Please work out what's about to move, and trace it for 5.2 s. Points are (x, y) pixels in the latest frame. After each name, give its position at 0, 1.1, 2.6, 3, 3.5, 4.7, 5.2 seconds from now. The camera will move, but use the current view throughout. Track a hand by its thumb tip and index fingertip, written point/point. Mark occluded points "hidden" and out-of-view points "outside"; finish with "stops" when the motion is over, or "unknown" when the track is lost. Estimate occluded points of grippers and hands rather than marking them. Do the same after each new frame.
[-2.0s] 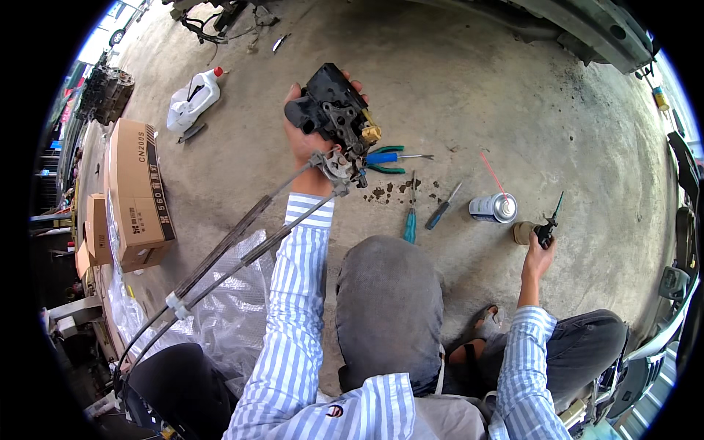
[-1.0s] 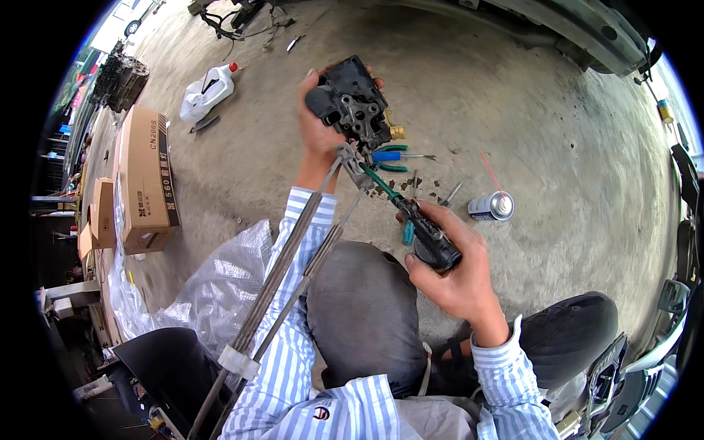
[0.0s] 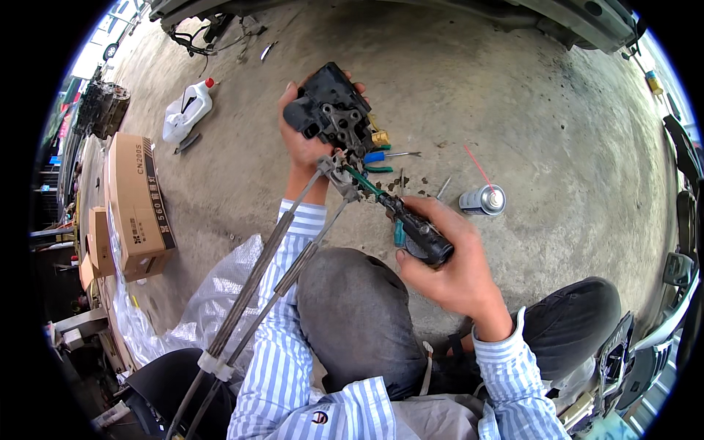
black car door latch with cables: (332, 112) (318, 112) (284, 119) (271, 123) (277, 118) (241, 135) (235, 132)
pump oil can with green spout: (424, 238) (405, 245) (494, 167) stops
left hand: (285, 87)/(339, 70) (273, 90)/(324, 70) (251, 101)/(270, 95) (242, 107)/(263, 97) (227, 111)/(247, 99) (226, 121)/(247, 107) (213, 118)/(231, 101)
right hand: (405, 256)/(405, 202) (393, 261)/(391, 211) (580, 175)/(585, 166) (691, 222)/(674, 206) (692, 265)/(667, 261) (640, 334)/(645, 332) (625, 345)/(624, 341)

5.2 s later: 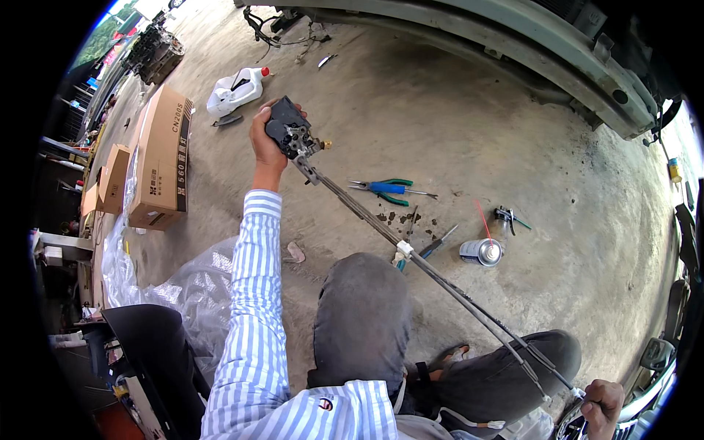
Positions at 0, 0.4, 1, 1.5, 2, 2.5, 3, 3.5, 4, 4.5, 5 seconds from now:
black car door latch with cables: (290, 131) (289, 128) (291, 130) (301, 123) (316, 106) (289, 113) (278, 123) (308, 122) (279, 126) (251, 138) (237, 137)
left hand: (265, 109)/(284, 99) (268, 108)/(287, 96) (277, 108)/(294, 97) (296, 101)/(310, 89) (298, 87)/(312, 73) (247, 105)/(267, 70) (222, 114)/(244, 75) (230, 114)/(253, 72) (217, 117)/(238, 76) (195, 138)/(217, 91) (182, 139)/(204, 92)
right hand: (584, 406)/(584, 403) (584, 406)/(588, 409) (582, 400)/(585, 404) (590, 386)/(589, 391) (594, 383)/(593, 382) (582, 389)/(581, 387) (586, 382)/(584, 380) (584, 381)/(583, 380) (589, 377)/(587, 377) (594, 386)/(594, 383) (596, 383)/(598, 380)

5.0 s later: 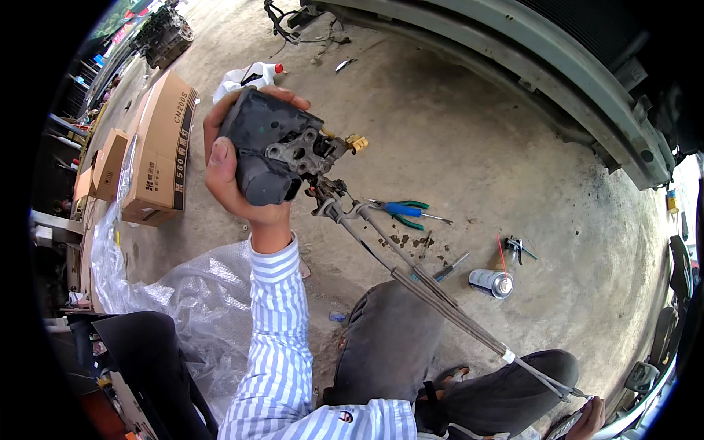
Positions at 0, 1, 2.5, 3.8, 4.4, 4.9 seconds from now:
black car door latch with cables: (275, 150) (241, 194) (254, 189) (237, 196) (258, 185) (288, 161)
left hand: (212, 147)/(245, 89) (148, 218)/(165, 127) (170, 208)/(194, 123) (152, 217)/(183, 127) (176, 197)/(205, 118) (214, 152)/(247, 99)

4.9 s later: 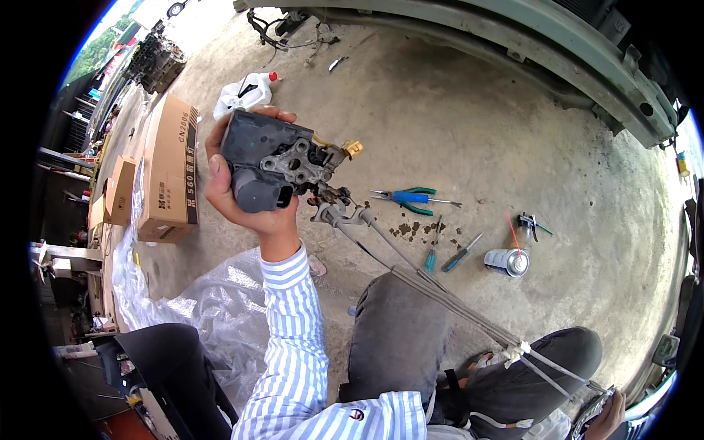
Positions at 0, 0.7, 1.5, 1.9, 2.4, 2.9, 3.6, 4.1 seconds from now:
black car door latch with cables: (277, 163) (281, 155) (402, 124) (520, 190) (527, 217) (428, 225) (447, 214) (476, 194)
teal-handled screwdriver: (432, 253) (432, 253) (432, 253) (432, 253) (432, 253) (417, 274) (439, 283) (407, 234)
left hand: (208, 165)/(231, 112) (211, 157)/(235, 102) (354, 72)/(377, 60) (481, 97)/(508, 107) (505, 142)/(523, 158) (367, 189)/(403, 141) (428, 210)/(426, 140) (389, 173)/(444, 116)
right hand: (613, 396)/(614, 392) (613, 399)/(617, 392) (538, 372)/(576, 320) (581, 237)/(566, 201) (609, 202)/(578, 179) (415, 261)/(429, 250) (423, 293)/(424, 292) (413, 256)/(413, 265)

